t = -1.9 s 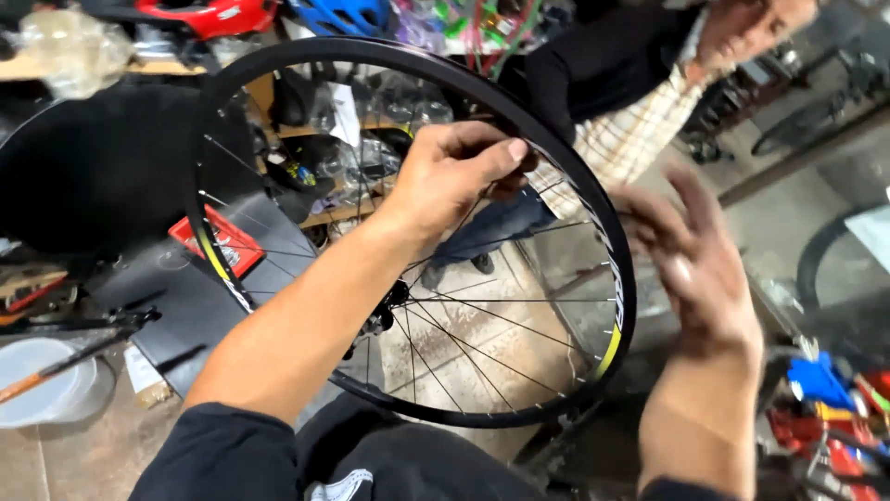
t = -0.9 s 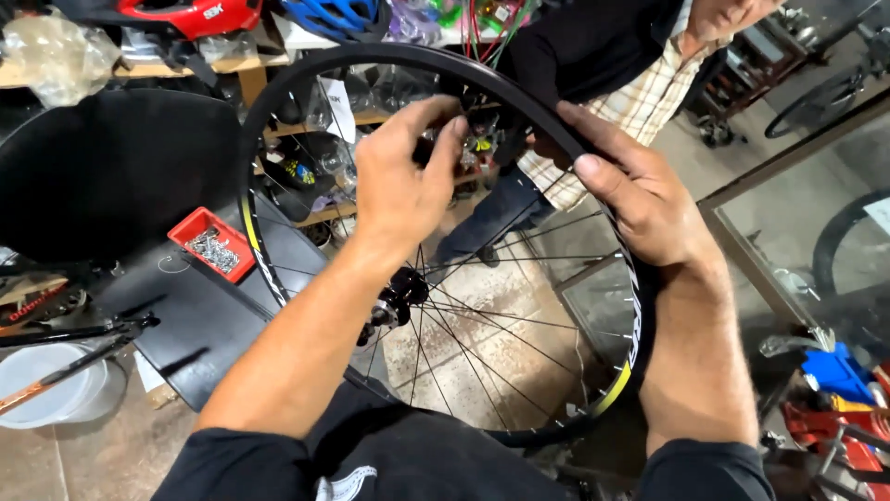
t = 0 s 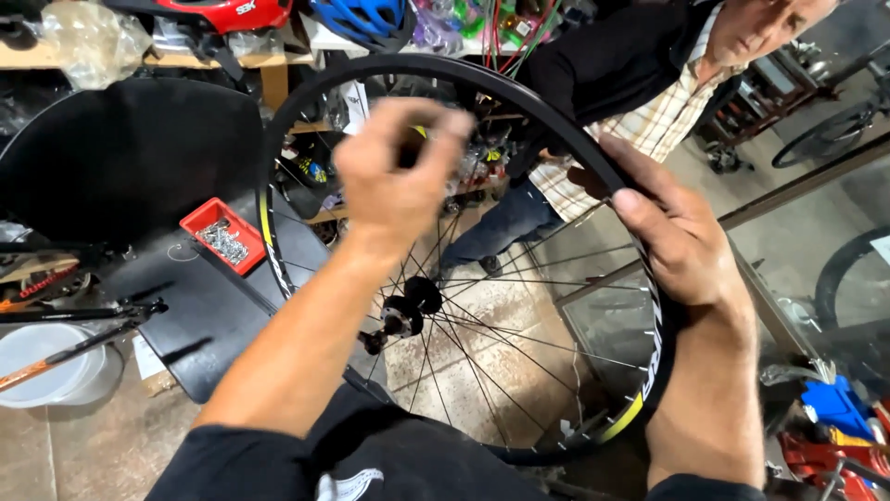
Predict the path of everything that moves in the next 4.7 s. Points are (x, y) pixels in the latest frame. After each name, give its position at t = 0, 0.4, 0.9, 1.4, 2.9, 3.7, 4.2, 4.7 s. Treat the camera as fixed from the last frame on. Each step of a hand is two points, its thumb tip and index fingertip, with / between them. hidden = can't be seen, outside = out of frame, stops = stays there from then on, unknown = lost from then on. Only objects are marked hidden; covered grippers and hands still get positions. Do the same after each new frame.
black spoked bicycle wheel: (438, 281) (429, 289) (435, 289) (437, 292) (421, 247) (401, 260) (416, 272) (413, 277)
left hand: (460, 121)/(452, 121) (442, 129)/(455, 121) (462, 116)/(469, 110) (469, 162)/(477, 147) (562, 203)/(563, 203) (556, 210)/(561, 192) (503, 166)/(507, 145) (544, 164)/(553, 157)
right hand: (621, 196)/(606, 139) (646, 223)/(627, 159) (656, 234)/(637, 171) (667, 237)/(653, 176) (606, 206)/(583, 131) (565, 182)/(547, 125) (599, 219)/(583, 159) (614, 233)/(597, 172)

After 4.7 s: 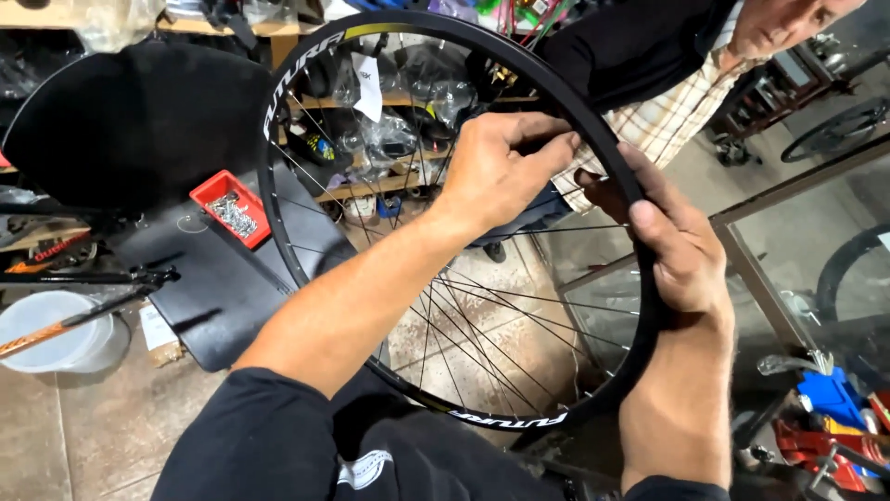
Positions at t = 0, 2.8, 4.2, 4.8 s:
black spoked bicycle wheel: (434, 250) (460, 286) (515, 313) (465, 314)
left hand: (573, 140)/(581, 134) (323, 264)/(324, 280) (496, 303)/(486, 285) (423, 283)/(464, 291)
right hand: (639, 211)/(624, 151) (651, 308)/(634, 273) (604, 481)/(684, 485) (511, 493)/outside

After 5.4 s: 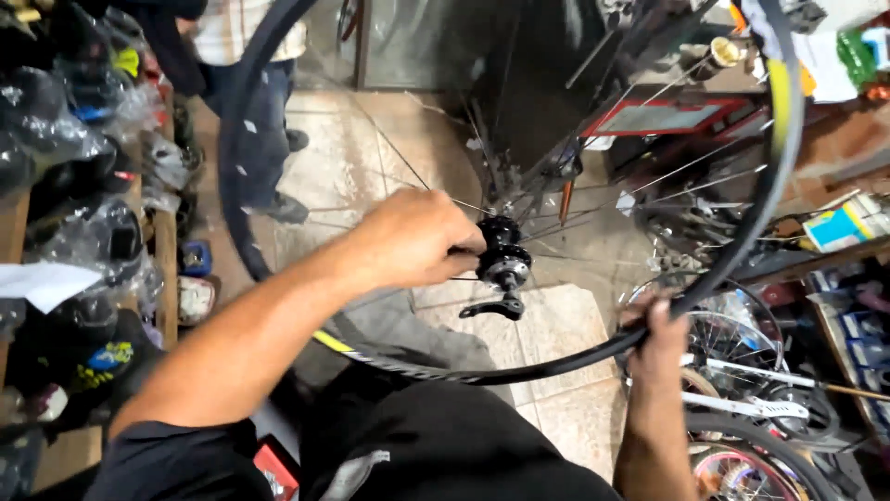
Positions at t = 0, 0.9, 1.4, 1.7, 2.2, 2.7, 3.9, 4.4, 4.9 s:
black spoked bicycle wheel: (503, 225) (430, 232) (439, 208) (463, 240) (441, 256) (430, 264) (435, 262) (439, 266) (481, 274)
left hand: (479, 267)/(474, 259) (387, 220)/(405, 201) (462, 167)/(458, 116) (488, 204)/(510, 204) (502, 166)/(556, 96) (512, 158)/(549, 94) (502, 163)/(543, 96) (514, 147)/(546, 66) (536, 196)/(561, 171)
right hand: (659, 295)/(660, 296) (618, 32)/(601, 39) (724, 88)/(699, 92) (757, 114)/(760, 9) (668, 93)/(656, 15) (666, 98)/(657, 24) (668, 101)/(651, 15) (652, 71)/(636, 1) (790, 86)/(703, 41)

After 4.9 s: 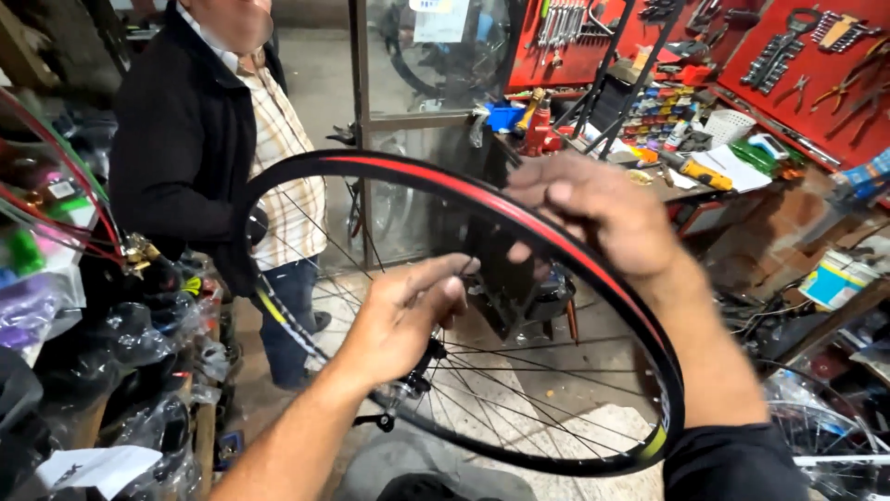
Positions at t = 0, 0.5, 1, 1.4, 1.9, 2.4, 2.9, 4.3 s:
black spoked bicycle wheel: (434, 341) (433, 354) (406, 346) (406, 349) (411, 345) (406, 334) (406, 350) (400, 378)
left hand: (455, 283)/(474, 268) (458, 322)/(471, 302) (422, 310)/(442, 296) (426, 308)/(435, 296) (431, 305)/(440, 294) (409, 356)/(381, 335) (364, 317)/(392, 340) (372, 385)/(385, 410)
right hand: (548, 194)/(511, 185) (494, 294)/(475, 276) (451, 262)/(453, 260) (464, 268)/(476, 256) (475, 270)/(476, 258) (474, 256)/(471, 244) (360, 315)/(379, 332) (478, 454)/outside

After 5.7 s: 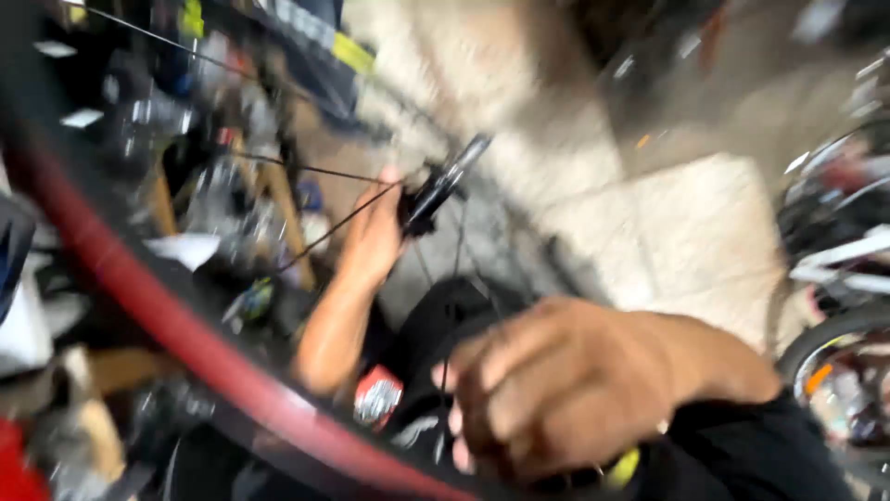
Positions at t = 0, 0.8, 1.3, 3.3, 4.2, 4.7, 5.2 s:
black spoked bicycle wheel: (424, 202) (547, 113) (526, 135) (572, 137) (553, 124) (547, 133) (545, 160)
left hand: (394, 179)/(415, 191) (516, 181)/(499, 186) (490, 213)/(457, 150) (506, 159)/(537, 150) (455, 97)/(469, 62) (541, 79)/(562, 39) outside

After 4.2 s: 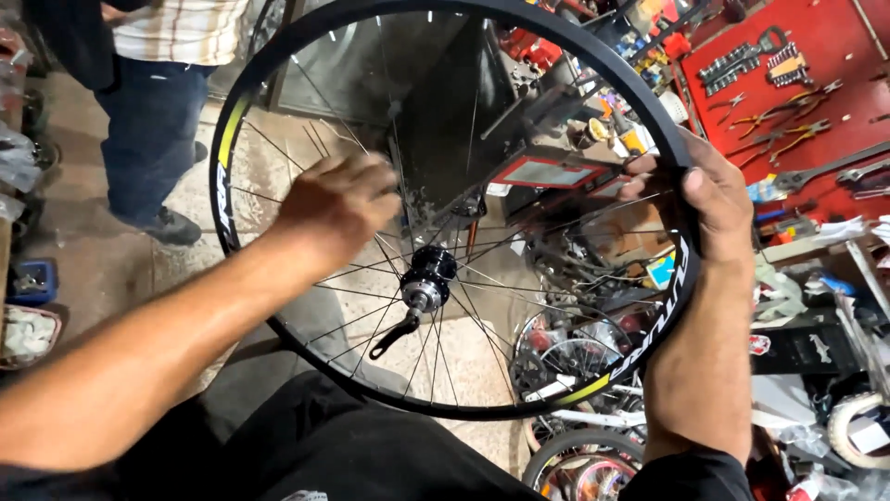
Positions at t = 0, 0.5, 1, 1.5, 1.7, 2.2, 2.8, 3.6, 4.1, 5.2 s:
black spoked bicycle wheel: (438, 250) (446, 253) (451, 267) (444, 261) (445, 261) (439, 262) (440, 258) (435, 257) (444, 257) (447, 252)
left hand: (377, 215)/(391, 196) (445, 220)/(465, 201) (512, 185)/(517, 187) (537, 238)/(553, 225) (545, 228)/(582, 191) (537, 222)/(579, 190) (530, 223)/(567, 196) (528, 223)/(567, 201) (531, 230)/(571, 200) (585, 111)/(579, 112)
right hand: (684, 178)/(657, 129) (696, 188)/(667, 138) (698, 254)/(694, 193) (677, 239)/(687, 171) (654, 210)/(661, 161) (650, 221)/(664, 177) (653, 229)/(662, 175) (655, 237)/(670, 186) (657, 234)/(663, 184) (612, 144)/(617, 79)

